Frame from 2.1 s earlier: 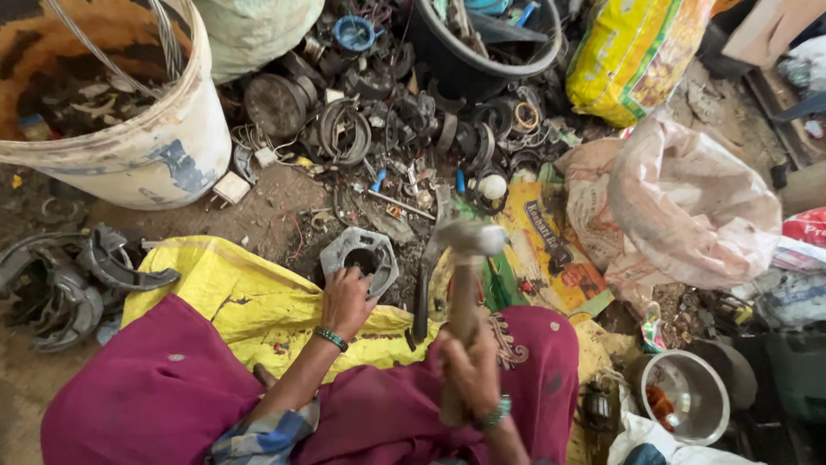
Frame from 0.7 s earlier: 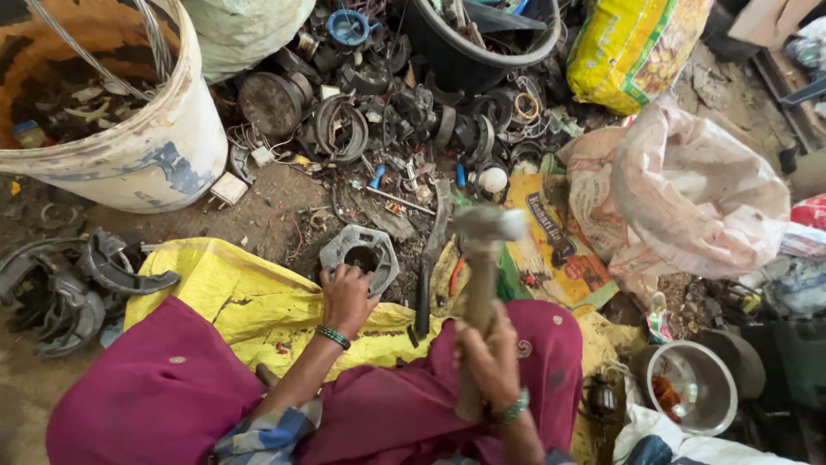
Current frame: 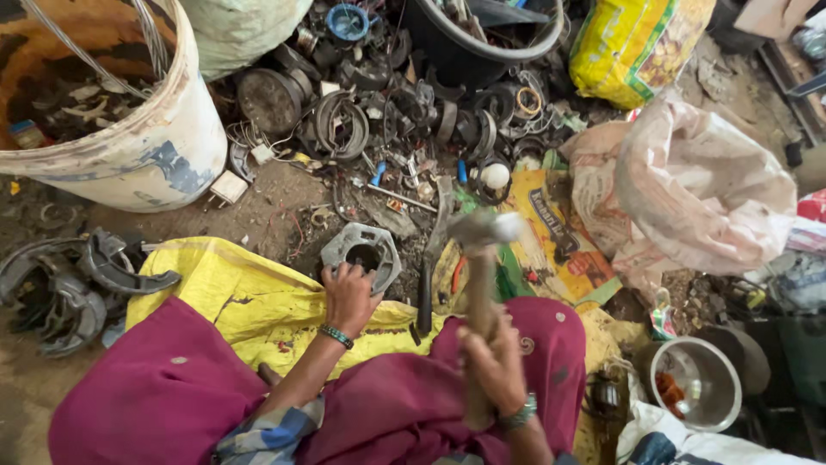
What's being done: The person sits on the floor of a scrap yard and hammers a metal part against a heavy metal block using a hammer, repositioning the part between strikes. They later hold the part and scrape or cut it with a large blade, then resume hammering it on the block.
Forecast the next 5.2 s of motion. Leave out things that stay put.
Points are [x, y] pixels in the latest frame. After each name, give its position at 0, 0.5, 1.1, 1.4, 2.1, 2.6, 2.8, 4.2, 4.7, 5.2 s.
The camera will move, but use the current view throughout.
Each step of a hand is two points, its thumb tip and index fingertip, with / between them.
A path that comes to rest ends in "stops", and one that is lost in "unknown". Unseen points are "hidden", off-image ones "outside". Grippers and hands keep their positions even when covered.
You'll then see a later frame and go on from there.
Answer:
wooden-handled hammer: [481, 291] [429, 305] [469, 283] [468, 294] [439, 314] [491, 284] [441, 312] [428, 311] [601, 260] [457, 309]
right hand: [468, 330]/[472, 309] [422, 336]/[430, 318] [451, 314]/[461, 301] [457, 325]/[462, 314] [436, 350]/[442, 327] [457, 312]/[479, 290] [435, 342]/[442, 323] [432, 334]/[445, 308] [528, 303]/[536, 293] [449, 347]/[456, 329]

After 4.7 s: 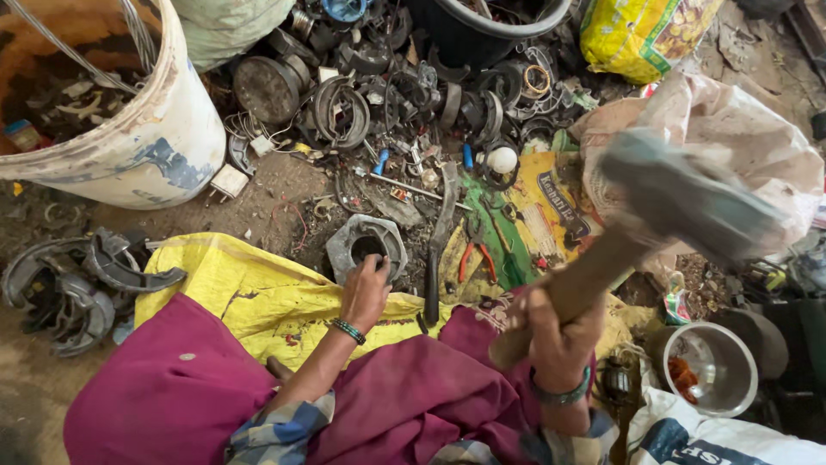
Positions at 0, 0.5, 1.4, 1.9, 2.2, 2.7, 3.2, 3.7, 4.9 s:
wooden-handled hammer: [613, 252] [464, 301] [498, 284] [437, 299] [537, 269] [442, 302] [598, 253] [541, 262] [440, 307]
left hand: [390, 288]/[390, 260] [386, 279]/[387, 263] [395, 280]/[390, 258] [392, 276]/[390, 261] [393, 282]/[390, 258] [390, 278]/[393, 261] [394, 277]/[392, 264] [393, 281]/[392, 264] [390, 270]/[387, 257]
right hand: [536, 297]/[544, 286] [456, 339]/[464, 321] [481, 321]/[488, 306] [436, 327]/[446, 307] [500, 308]/[509, 297] [437, 337]/[448, 317] [501, 295]/[512, 280] [509, 304]/[516, 292] [438, 342]/[448, 326]

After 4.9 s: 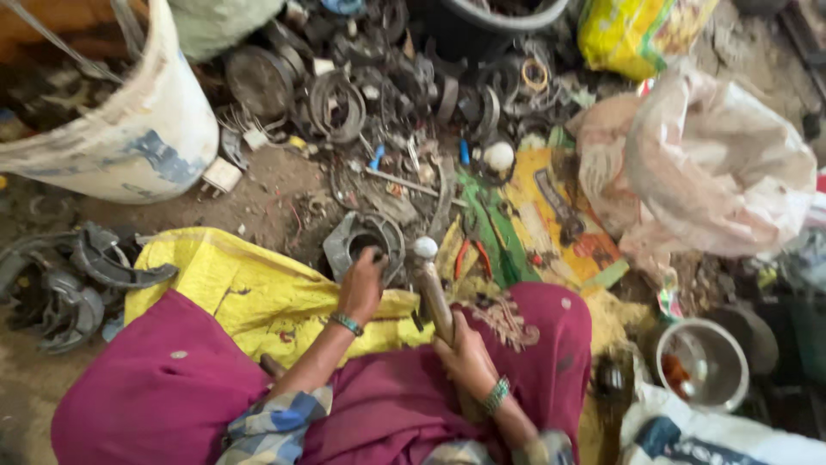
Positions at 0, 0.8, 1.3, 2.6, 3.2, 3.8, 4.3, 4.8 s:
wooden-handled hammer: [436, 304] [509, 235] [497, 242] hidden hidden [503, 253] stops
left hand: [385, 266]/[383, 254] [393, 276]/[383, 245] [387, 281]/[381, 251] [364, 312]/[369, 284] [361, 325]/[368, 298] [360, 325]/[367, 294] [370, 306]/[366, 284] [383, 240]/[414, 215]
right hand: [433, 339]/[444, 323] [524, 220]/[515, 228] [508, 230]/[500, 236] [434, 281]/[437, 265] [432, 288]/[438, 273] [424, 302]/[425, 281] [428, 296]/[436, 289] [430, 272]/[439, 256]

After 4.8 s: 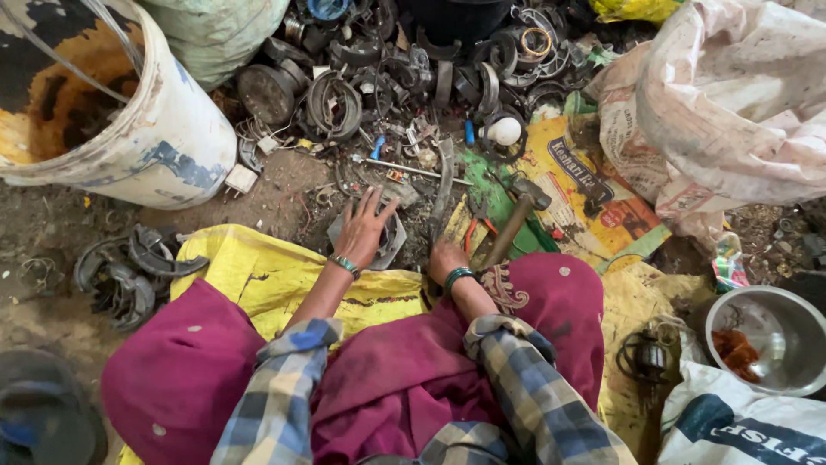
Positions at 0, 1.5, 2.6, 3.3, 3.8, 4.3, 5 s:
large curved blade with black handle: [439, 217] [436, 174] [380, 220] [380, 221] [379, 220] outside outside
small ring-shaped metal part: hidden [365, 229] [367, 237] [366, 236] [367, 236] [371, 242] [372, 244]
left hand: [373, 220]/[400, 194] [367, 242]/[355, 219] [364, 247]/[357, 226] [364, 247]/[357, 228] [363, 247]/[358, 224] [368, 255]/[366, 226] [371, 256]/[370, 221]
right hand: [432, 251]/[441, 235] [421, 255]/[429, 250] [400, 281]/[414, 277] [398, 279]/[413, 277] [397, 279]/[411, 279] [540, 96]/[538, 87] outside

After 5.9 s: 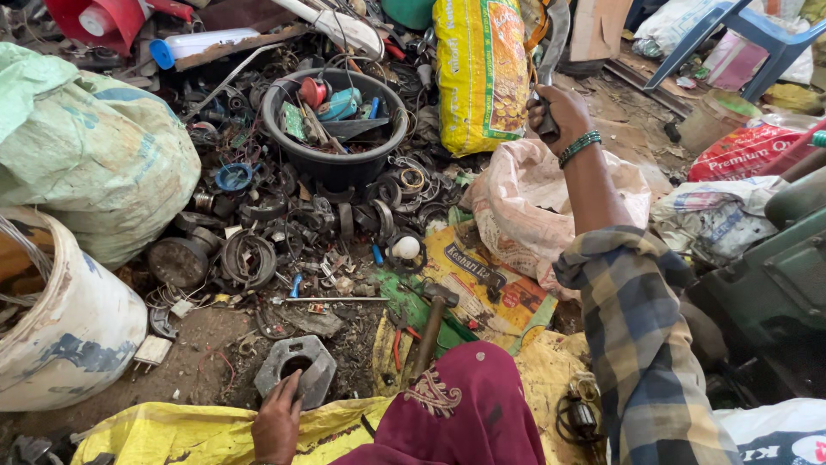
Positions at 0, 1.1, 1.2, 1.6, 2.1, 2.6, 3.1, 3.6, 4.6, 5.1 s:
large curved blade with black handle: [551, 58] [556, 58] [549, 60] [425, 238] [314, 342] [309, 360] stops
small ring-shaped metal part: [306, 380] [306, 380] [304, 378] [298, 375] [293, 364] stops
left hand: [304, 399]/[298, 367] [300, 399]/[296, 364] [295, 400]/[294, 363] [293, 395]/[282, 373] [283, 382]/[273, 362] stops
right hand: [536, 82]/[537, 87] [540, 80]/[541, 81] [531, 88]/[534, 86] [404, 314]/[409, 295] [343, 418]/[344, 385] [340, 422]/[339, 388] [339, 422]/[335, 391] [340, 423]/[335, 388] [344, 424]/[338, 392] [342, 423]/[340, 396]

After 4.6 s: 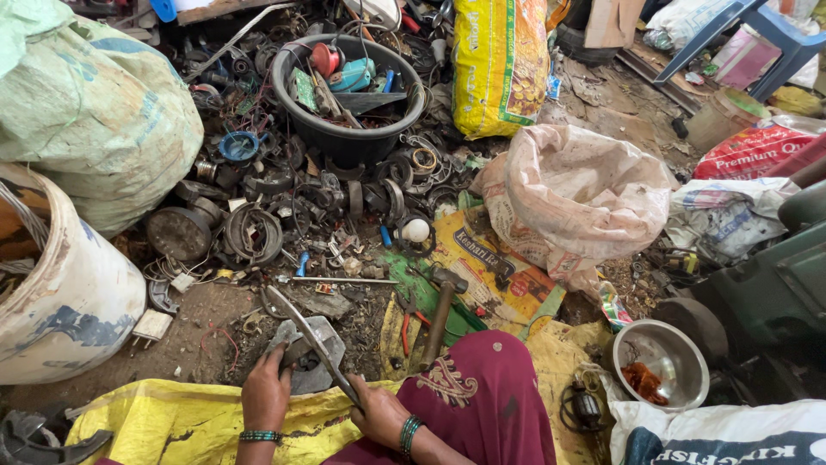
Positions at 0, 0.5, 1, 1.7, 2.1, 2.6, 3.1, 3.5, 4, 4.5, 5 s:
large curved blade with black handle: [316, 344] [316, 344] [316, 345] [328, 334] [335, 318] [320, 334] [514, 299] [377, 254] [346, 298] [326, 333] [410, 309]
right hand: [355, 408]/[350, 375] [353, 407]/[351, 380] [348, 407]/[351, 382] [355, 402]/[363, 393] [354, 389]/[360, 376] [350, 385]/[359, 376] [381, 345]/[387, 334] [375, 348]/[379, 343] [365, 368]/[377, 354] [352, 379]/[358, 365] [372, 347]/[378, 342]

